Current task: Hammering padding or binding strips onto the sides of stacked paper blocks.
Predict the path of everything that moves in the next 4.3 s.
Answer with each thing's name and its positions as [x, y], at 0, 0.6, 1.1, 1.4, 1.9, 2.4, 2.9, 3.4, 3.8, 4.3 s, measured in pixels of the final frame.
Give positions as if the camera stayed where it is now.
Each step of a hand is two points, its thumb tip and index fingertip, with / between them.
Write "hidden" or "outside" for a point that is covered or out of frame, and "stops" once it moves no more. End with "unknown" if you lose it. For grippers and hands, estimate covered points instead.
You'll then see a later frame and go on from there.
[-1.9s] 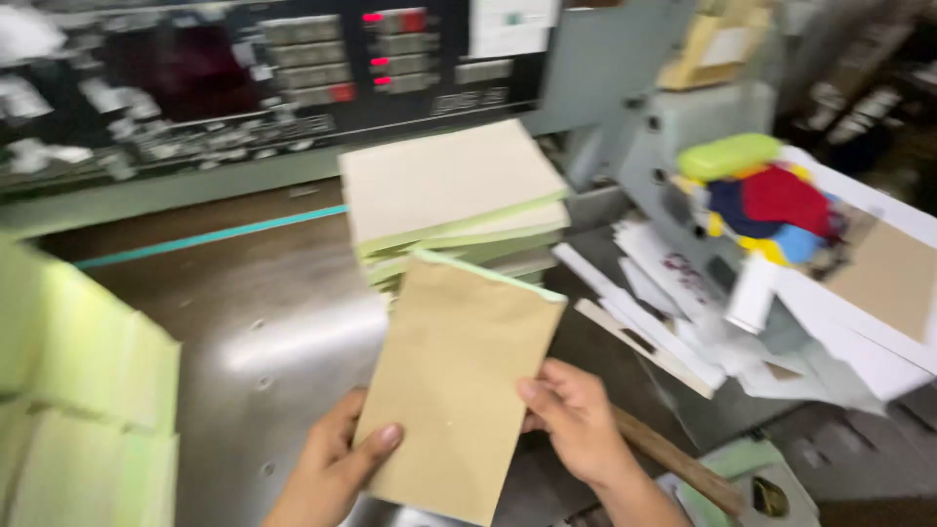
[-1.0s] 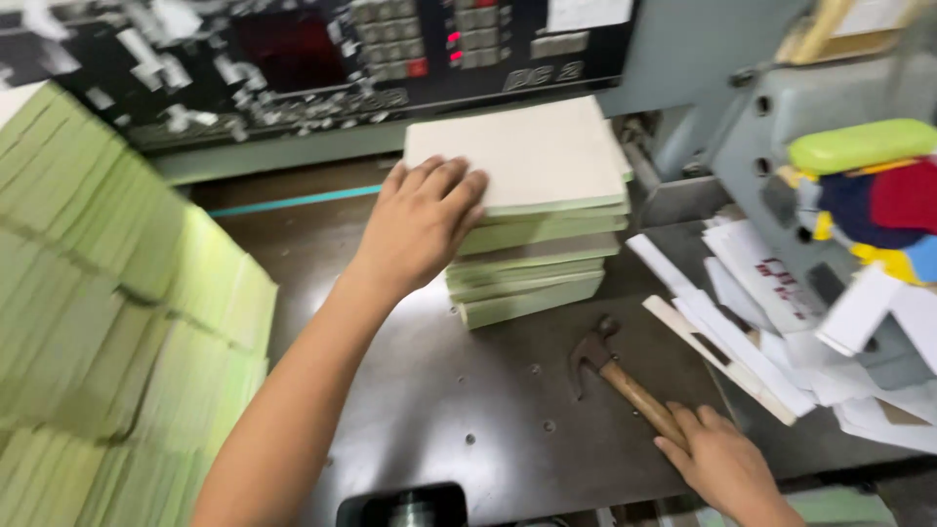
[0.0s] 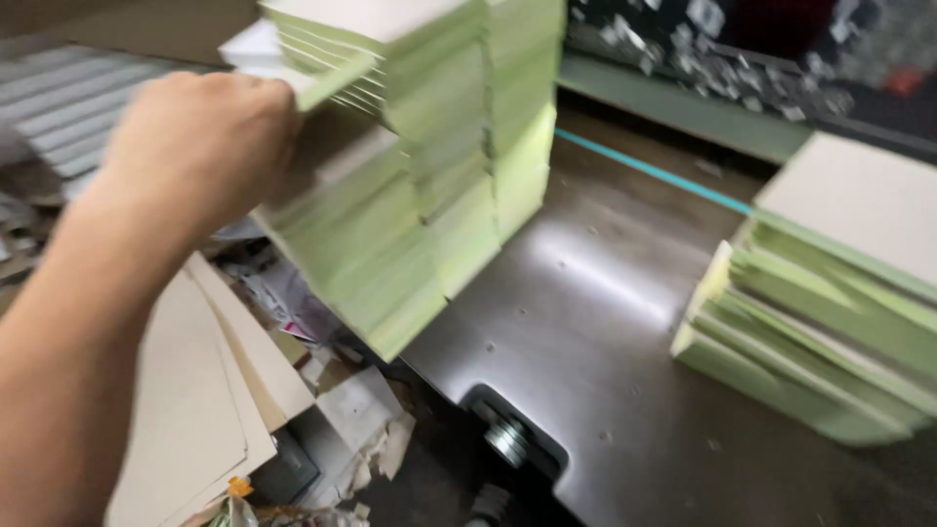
green paper pad with card cover: [307, 91] [632, 437] [637, 422] [641, 425] [641, 425] [643, 428] [674, 485] [672, 482] [671, 482] [671, 474]
left hand: [286, 132]/[254, 138] outside/[674, 489] outside/[718, 490] outside outside [673, 479]/[689, 432] outside/[726, 494] outside/[724, 490] outside/[723, 489] outside/[723, 478]
right hand: [854, 525]/[843, 485] outside outside outside outside outside outside outside outside outside

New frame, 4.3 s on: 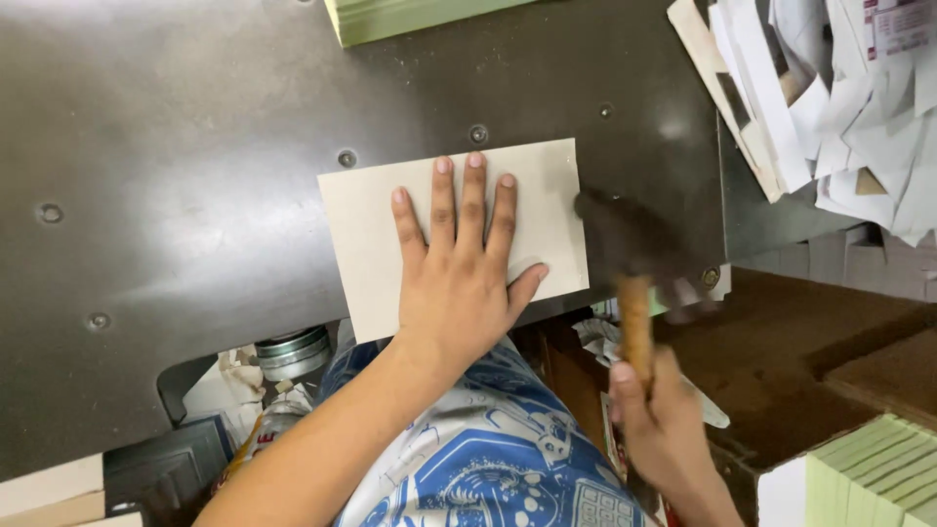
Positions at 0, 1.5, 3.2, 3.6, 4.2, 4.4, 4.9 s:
claw hammer with wooden handle: [634, 293] [631, 334] hidden [634, 131] [670, 229] [665, 237] [719, 306]
green paper pad with card cover: hidden hidden hidden hidden outside [429, 361] [488, 298]
left hand: [543, 267]/[504, 178] [537, 249]/[491, 160] unknown
right hand: [620, 369]/[626, 360] [619, 403]/[626, 392] unknown

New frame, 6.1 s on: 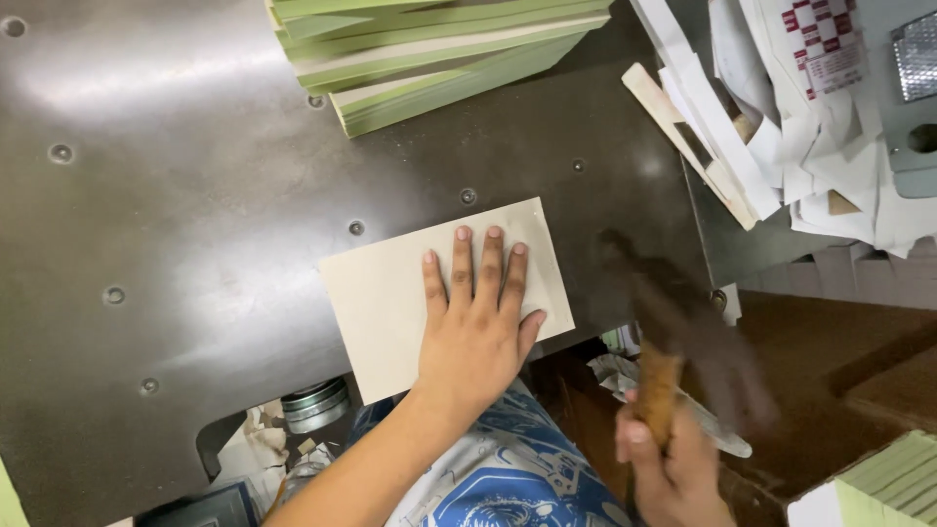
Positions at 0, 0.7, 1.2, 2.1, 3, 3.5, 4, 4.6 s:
claw hammer with wooden handle: [662, 359] [635, 344] [632, 375] [636, 230] [571, 213] [596, 235] [636, 269] [659, 280]
green paper pad with card cover: [447, 297] [457, 292] [452, 284] [402, 364] hidden hidden hidden hidden
green paper pad with card cover: hidden hidden hidden hidden hidden hidden outside [465, 324]
left hand: [540, 313]/[519, 246] [547, 310]/[524, 243] [549, 302]/[517, 227] [462, 410]/[468, 361] unknown
right hand: [634, 415]/[635, 393] [616, 411]/[618, 387] [632, 444]/[639, 416] [620, 299]/[613, 294] [579, 282]/[578, 282] unknown

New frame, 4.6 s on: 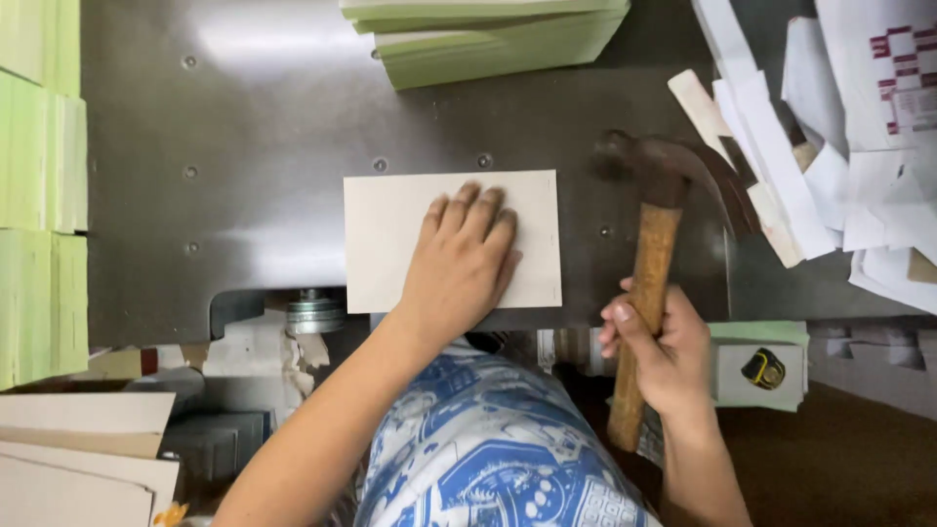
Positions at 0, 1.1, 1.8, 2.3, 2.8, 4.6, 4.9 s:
claw hammer with wooden handle: [654, 249] [644, 329] [607, 296] [615, 342] [656, 314] hidden [622, 249]
green paper pad with card cover: [452, 242] [450, 220] [452, 217] [446, 203] [447, 207] hidden hidden
green paper pad with card cover: hidden hidden hidden hidden hidden outside [405, 223]
left hand: [508, 249]/[504, 211] [533, 256]/[520, 181] [537, 256]/[521, 178] [534, 254]/[515, 159] [524, 314]/[515, 195] [87, 329]/outside [495, 272]/[487, 263]
right hand: [623, 304]/[623, 286] [596, 366]/[605, 360] [588, 354]/[604, 360] [595, 398]/[615, 411] [627, 375]/[626, 379] unknown

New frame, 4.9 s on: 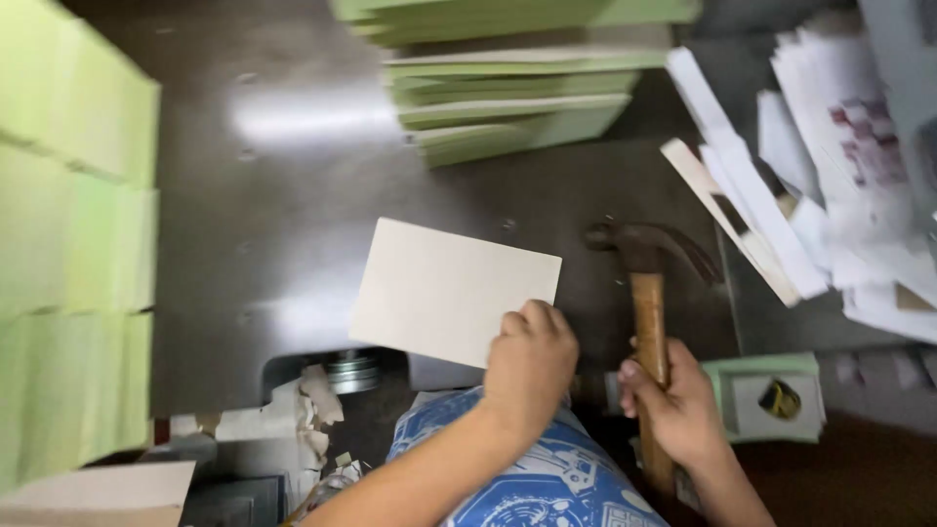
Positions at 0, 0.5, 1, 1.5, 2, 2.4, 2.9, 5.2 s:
claw hammer with wooden handle: [649, 307] [649, 322] [645, 326] [647, 355] [635, 349] [652, 353] [662, 384] hidden
green paper pad with card cover: [457, 293] [481, 297] [487, 302] [491, 305] [491, 278] [494, 276] [490, 259] outside
left hand: [540, 334]/[532, 326] [567, 316]/[567, 270] [571, 315]/[567, 277] [573, 321]/[565, 279] [575, 313]/[565, 249] [571, 315]/[562, 243] [565, 309]/[559, 225] [123, 211]/outside
right hand: [630, 362]/[634, 345] [637, 377]/[654, 344] [634, 388]/[651, 357] [632, 399]/[653, 369] [626, 409]/[639, 403] [636, 412]/[647, 411] [639, 440]/[653, 443] unknown

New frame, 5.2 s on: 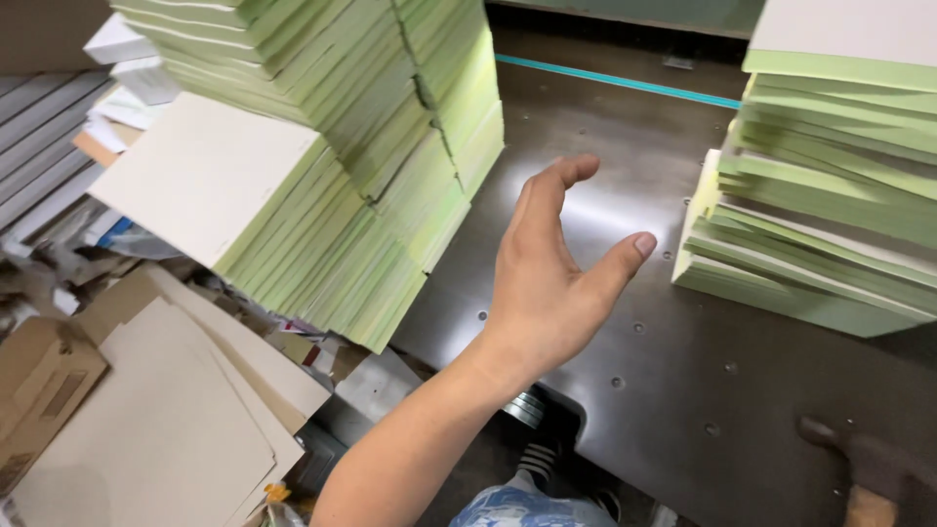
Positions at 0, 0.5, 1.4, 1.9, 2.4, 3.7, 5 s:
green paper pad with card cover: [205, 176] [215, 161] [701, 413] [724, 431] [721, 424] [715, 379] [789, 394]
left hand: [641, 238]/[590, 163] [280, 234]/[228, 184] [740, 480]/[739, 457] [774, 513]/[795, 458] outside/[797, 450] [778, 481]/[787, 391] [614, 374]/[655, 352]

